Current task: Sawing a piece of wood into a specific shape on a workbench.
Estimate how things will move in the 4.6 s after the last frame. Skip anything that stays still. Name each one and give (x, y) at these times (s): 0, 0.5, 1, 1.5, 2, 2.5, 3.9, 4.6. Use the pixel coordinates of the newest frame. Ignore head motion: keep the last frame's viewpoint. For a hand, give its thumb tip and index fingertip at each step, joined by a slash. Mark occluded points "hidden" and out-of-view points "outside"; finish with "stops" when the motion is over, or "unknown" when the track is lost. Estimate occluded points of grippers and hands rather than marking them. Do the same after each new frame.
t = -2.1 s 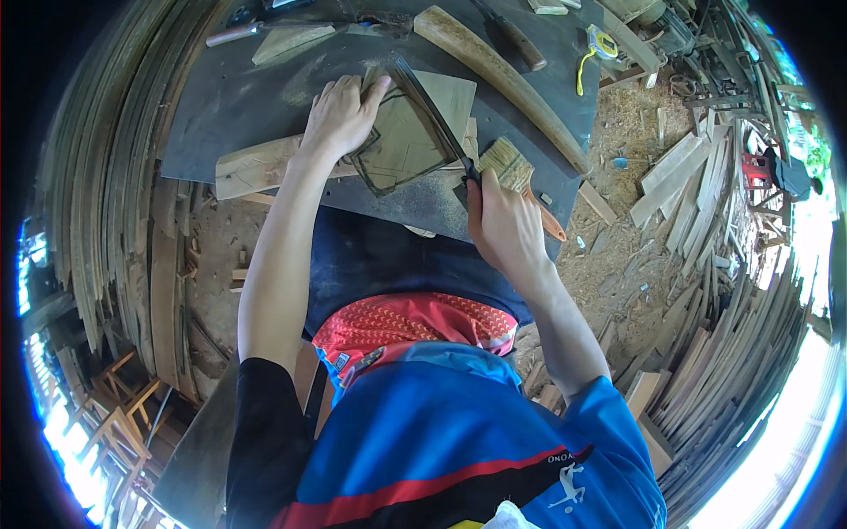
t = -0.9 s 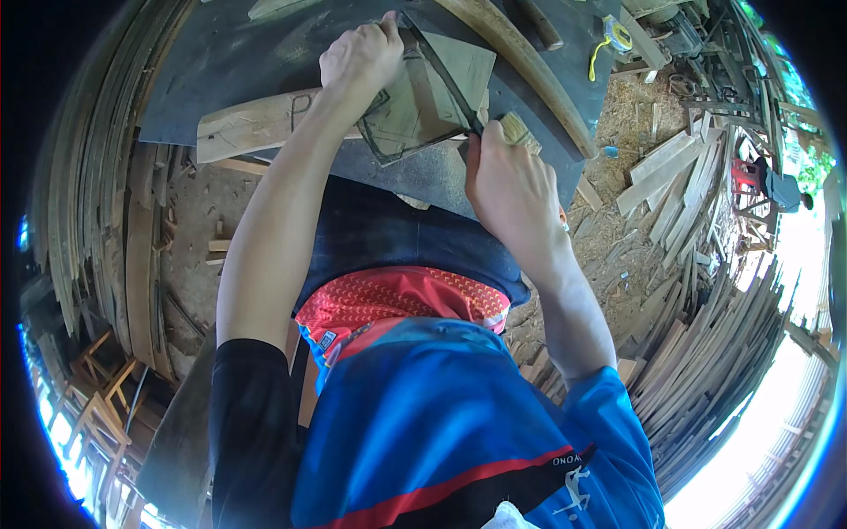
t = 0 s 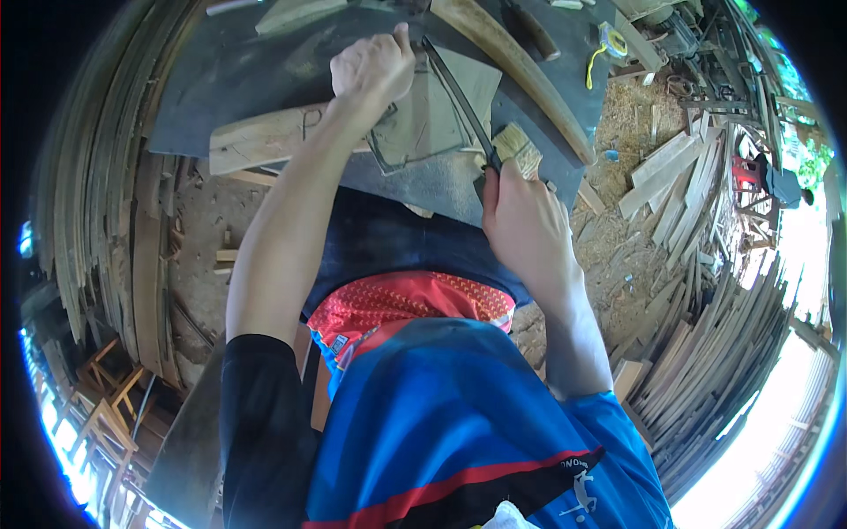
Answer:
narrow hand saw with dark handle: (470, 115) (451, 120) (459, 103) (515, 128) (434, 111) (447, 122) (450, 150) (442, 166)
angular wood block with marked lines: (430, 106) (411, 75) (409, 80) (402, 105) (402, 108) (407, 113) stops
left hand: (402, 27)/(382, 54) (404, 48)/(376, 51) (403, 75)/(368, 69) (377, 45)/(360, 73) (373, 60)/(352, 75) (378, 59)/(359, 74) (374, 58)/(350, 74) (382, 58)/(374, 47)
right hand: (492, 178)/(505, 189) (474, 211)/(493, 223) (493, 185)/(514, 199) (524, 195)/(532, 208) (457, 171)/(472, 176) (470, 188)/(486, 193) (458, 206)/(474, 215) (443, 223)/(458, 233)

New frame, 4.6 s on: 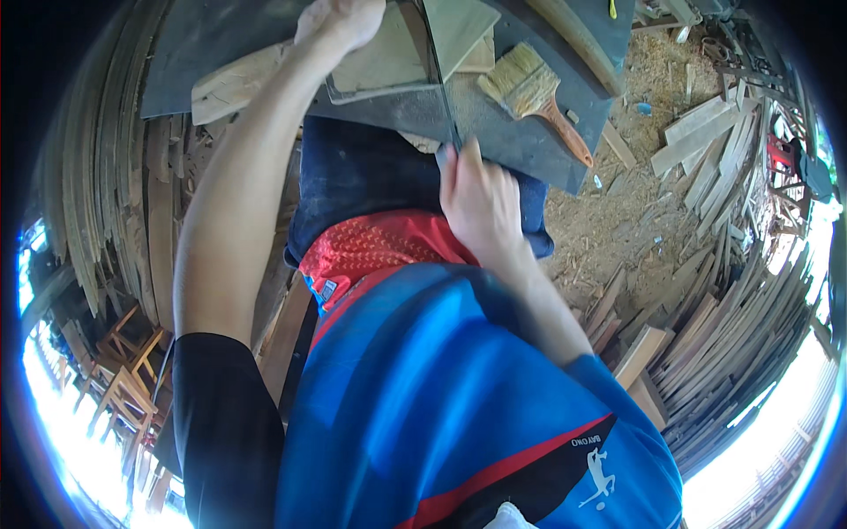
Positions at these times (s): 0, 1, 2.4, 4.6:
narrow hand saw with dark handle: (442, 90) (472, 88) outside (486, 9)
angular wood block with marked lines: (408, 42) (418, 35) outside outside
left hand: outside (394, 14)/outside outside outside
right hand: (444, 153)/(464, 165) (484, 151)/(499, 164) outside/(454, 2) (470, 43)/(475, 61)

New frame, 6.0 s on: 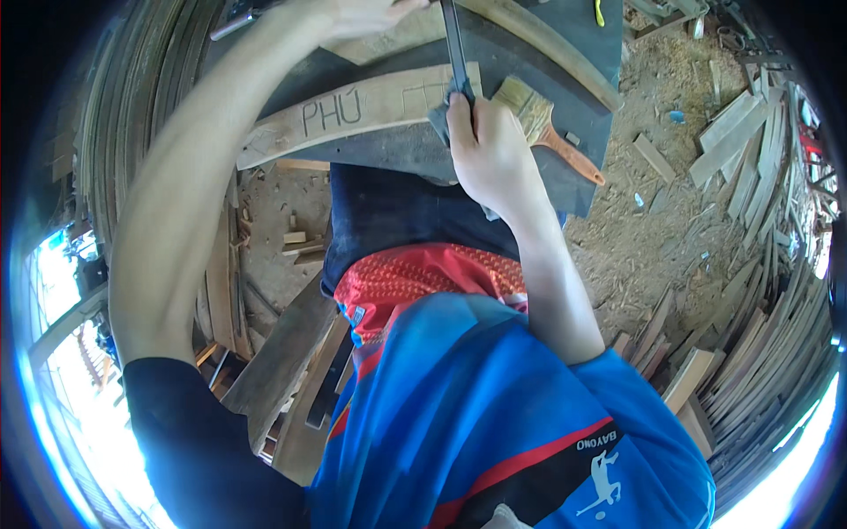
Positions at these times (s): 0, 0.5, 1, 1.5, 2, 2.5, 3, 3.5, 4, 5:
narrow hand saw with dark handle: (455, 50) (435, 14) (462, 46) (567, 96) (473, 91) (488, 107) (506, 105) (484, 72) (444, 89) (432, 87)
angular wood block with marked lines: (390, 32) (381, 27) (382, 28) (403, 22) (389, 82) (400, 103) (395, 102) (405, 73) (407, 69) (413, 65)
left hand: outside outside outside (422, 7)/outside (392, 133)/(371, 106) (412, 174)/(398, 144) (356, 92)/(338, 74) (370, 62)/(350, 39) (361, 36)/(343, 39) (355, 8)/(353, 40)
right hand: (456, 81)/(459, 102) (447, 28)/(445, 56) (458, 68)/(456, 98) (569, 177)/(556, 206) (485, 148)/(483, 194) (468, 167)/(477, 192) (495, 171)/(503, 189) (477, 145)/(492, 158) (465, 154)/(482, 157) (453, 155)/(471, 162)

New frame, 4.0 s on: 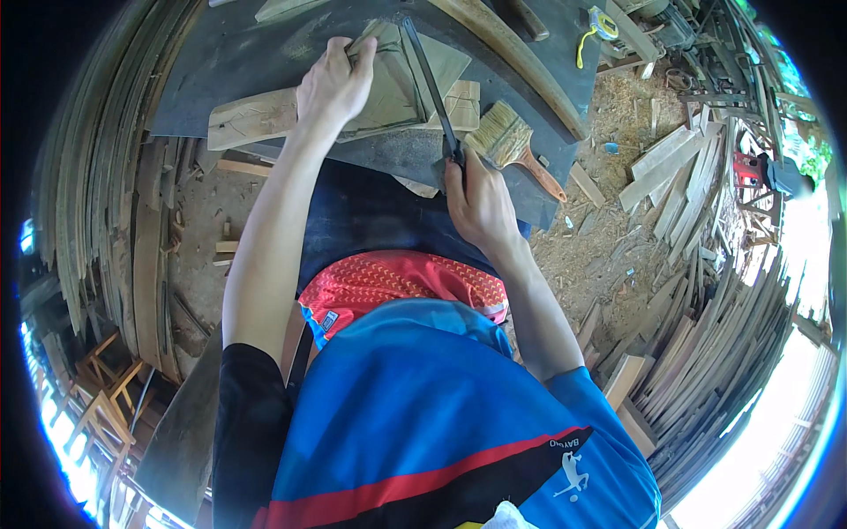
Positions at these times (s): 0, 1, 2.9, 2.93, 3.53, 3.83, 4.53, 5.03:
narrow hand saw with dark handle: (437, 103) (427, 99) (425, 122) (426, 131) (429, 145) (424, 141) (436, 104) (439, 107)
angular wood block with marked lines: (400, 79) (402, 76) (395, 84) (394, 86) (397, 88) (398, 92) (407, 87) (426, 79)
left hand: (371, 38)/(344, 38) (370, 10)/(350, 42) (379, 10)/(352, 36) (380, 10)/(353, 37) (381, 16)/(352, 37) (388, 18)/(359, 42) (396, 19)/(370, 42) (420, 150)/(416, 69)
right hand: (448, 165)/(460, 170) (435, 164)/(450, 173) (426, 186)/(443, 196) (426, 192)/(443, 201) (429, 212)/(447, 218) (424, 209)/(442, 215) (431, 158)/(447, 172) (445, 169)/(462, 179)

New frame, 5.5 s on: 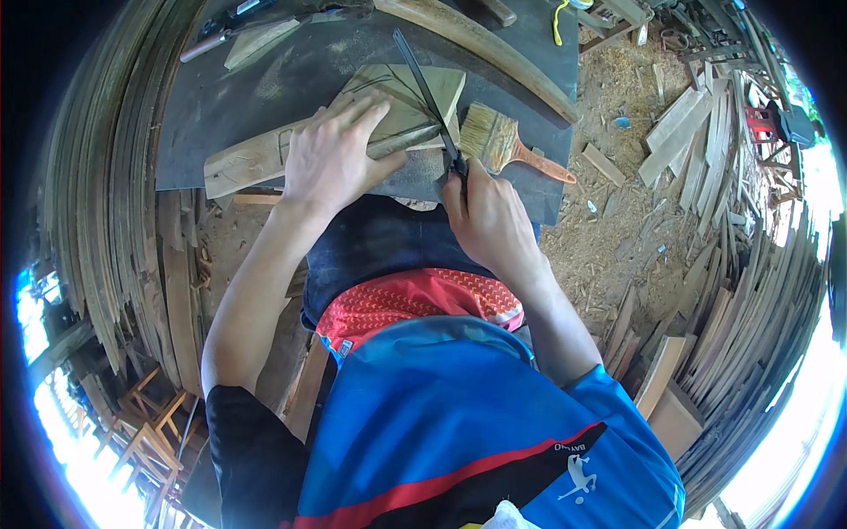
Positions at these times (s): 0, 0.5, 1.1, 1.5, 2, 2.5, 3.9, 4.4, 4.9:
narrow hand saw with dark handle: (434, 108) (427, 85) (467, 64) (457, 34) (440, 30) (433, 46) (401, 110) (406, 102) (396, 93)
angular wood block with marked lines: (394, 106) (384, 74) (415, 47) (389, 45) (415, 28) (380, 35) (394, 144) (402, 143) (390, 139)
left hand: (397, 152)/(385, 101) (363, 98)/(367, 62) (417, 50)/(388, 34) (423, 26)/(401, 7) outside/(460, 5) (418, 0)/outside (371, 88)/(360, 90) (381, 84)/(371, 94) (372, 75)/(352, 92)
right hand: (451, 181)/(470, 189) (440, 144)/(452, 168) (472, 103)/(472, 134) (459, 75)/(457, 107) (429, 65)/(433, 89) (424, 103)/(429, 123) (409, 153)/(430, 168) (422, 147)/(444, 168) (415, 135)/(440, 151)

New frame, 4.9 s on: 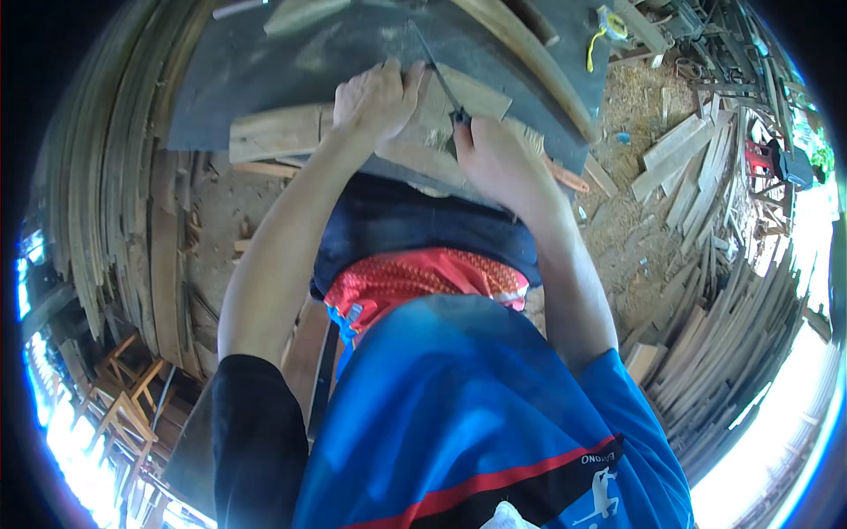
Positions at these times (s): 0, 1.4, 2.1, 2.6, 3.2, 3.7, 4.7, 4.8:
narrow hand saw with dark handle: (445, 86) (465, 46) (457, 49) (450, 86) (469, 63) (470, 35) (415, 7) (406, 1)
angular wood block with marked lines: (426, 126) (416, 58) (416, 64) (405, 63) (428, 69) (432, 57) (386, 28) (381, 28)
left hand: (421, 63)/(394, 74) (439, 35)/(416, 11) (446, 36)/(420, 15) (434, 28)/(402, 11) (458, 36)/(434, 19) (426, 53)/(413, 14) outside/(331, 16) (325, 2)/(322, 22)
right hand: (458, 128)/(474, 146) (452, 95)/(452, 110) (444, 96)/(447, 102) (444, 139)/(443, 154) (453, 109)/(451, 114) (473, 84)/(467, 103) (413, 50)/(421, 69) (409, 43)/(419, 64)

